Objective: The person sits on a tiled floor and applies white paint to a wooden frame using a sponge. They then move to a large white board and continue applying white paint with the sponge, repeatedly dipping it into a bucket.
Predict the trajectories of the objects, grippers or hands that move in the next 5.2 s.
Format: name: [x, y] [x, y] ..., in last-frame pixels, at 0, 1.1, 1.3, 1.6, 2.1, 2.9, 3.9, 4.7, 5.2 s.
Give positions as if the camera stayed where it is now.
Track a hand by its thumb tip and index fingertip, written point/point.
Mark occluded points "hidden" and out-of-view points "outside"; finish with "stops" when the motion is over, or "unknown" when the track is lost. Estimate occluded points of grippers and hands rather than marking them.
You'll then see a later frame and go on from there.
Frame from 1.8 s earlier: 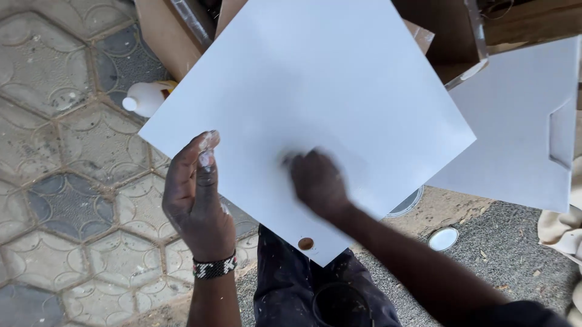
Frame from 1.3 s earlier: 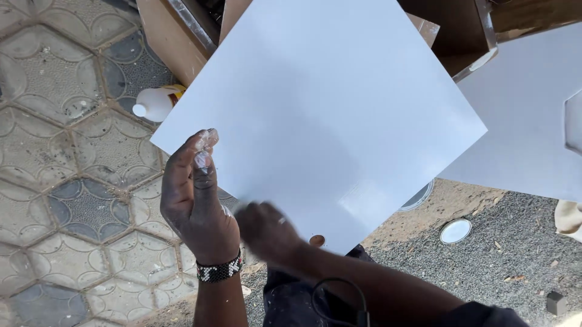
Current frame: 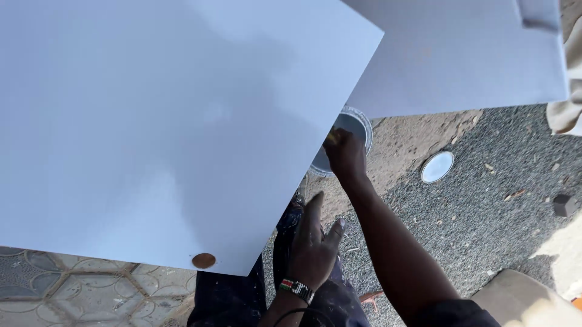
round yellow sponge coated in white paint: [332, 138] [330, 147] [321, 155] [325, 152] [411, 138] [69, 187] outside [28, 258] [27, 243]
left hand: [338, 222]/[322, 192] [307, 188]/[307, 172] [305, 187]/[306, 170] [301, 190]/[307, 173] [303, 221]/[318, 211] outside outside outside outside
right hand: [327, 143]/[329, 137] [337, 140]/[334, 141] [324, 144]/[322, 150] [331, 141]/[327, 146] [413, 136]/[387, 114] [87, 199]/[81, 187] outside [56, 269]/[55, 271] [43, 226]/[45, 219]

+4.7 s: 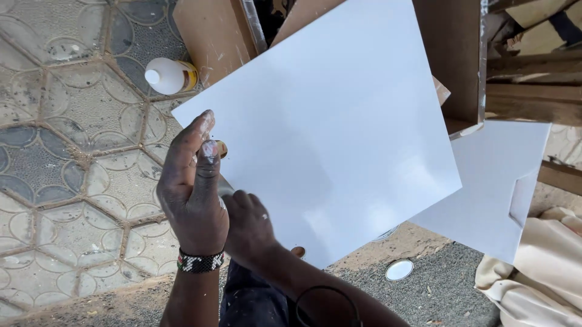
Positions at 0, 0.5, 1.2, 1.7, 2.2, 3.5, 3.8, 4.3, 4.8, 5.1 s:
round yellow sponge coated in white paint: [226, 190] [238, 182] [473, 198] [379, 222] [366, 210] [358, 227] [370, 232] [423, 201] [347, 96] [249, 160]
left hand: [206, 150]/[207, 123] [203, 148]/[202, 124] [405, 276]/[402, 261] [378, 256]/[361, 238] [352, 239]/[360, 227] [338, 246]/[343, 234] [341, 248]/[346, 236] [363, 241]/[369, 237] [174, 134]/[185, 125] [170, 99]/[182, 93]
right hand: [236, 206]/[237, 208] [258, 179]/[255, 174] [488, 198]/[496, 201] [373, 223]/[375, 220] [365, 210]/[361, 214] [364, 220]/[360, 222] [373, 229]/[371, 230] [441, 203]/[435, 194] [335, 103]/[341, 94] [259, 165]/[262, 163]

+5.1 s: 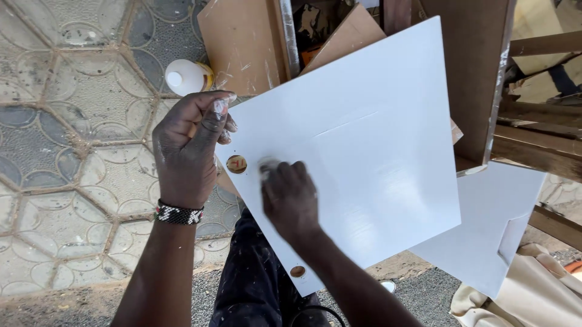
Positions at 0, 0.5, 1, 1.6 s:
round yellow sponge coated in white paint: [270, 168] [284, 166] [433, 113] [448, 98]
left hand: [218, 105]/[228, 100] [211, 73]/[221, 63] [196, 92]/[203, 79] [201, 82]/[209, 70]
right hand: [280, 175]/[283, 173] [293, 165]/[301, 166] [426, 107]/[431, 110] [442, 97]/[448, 96]

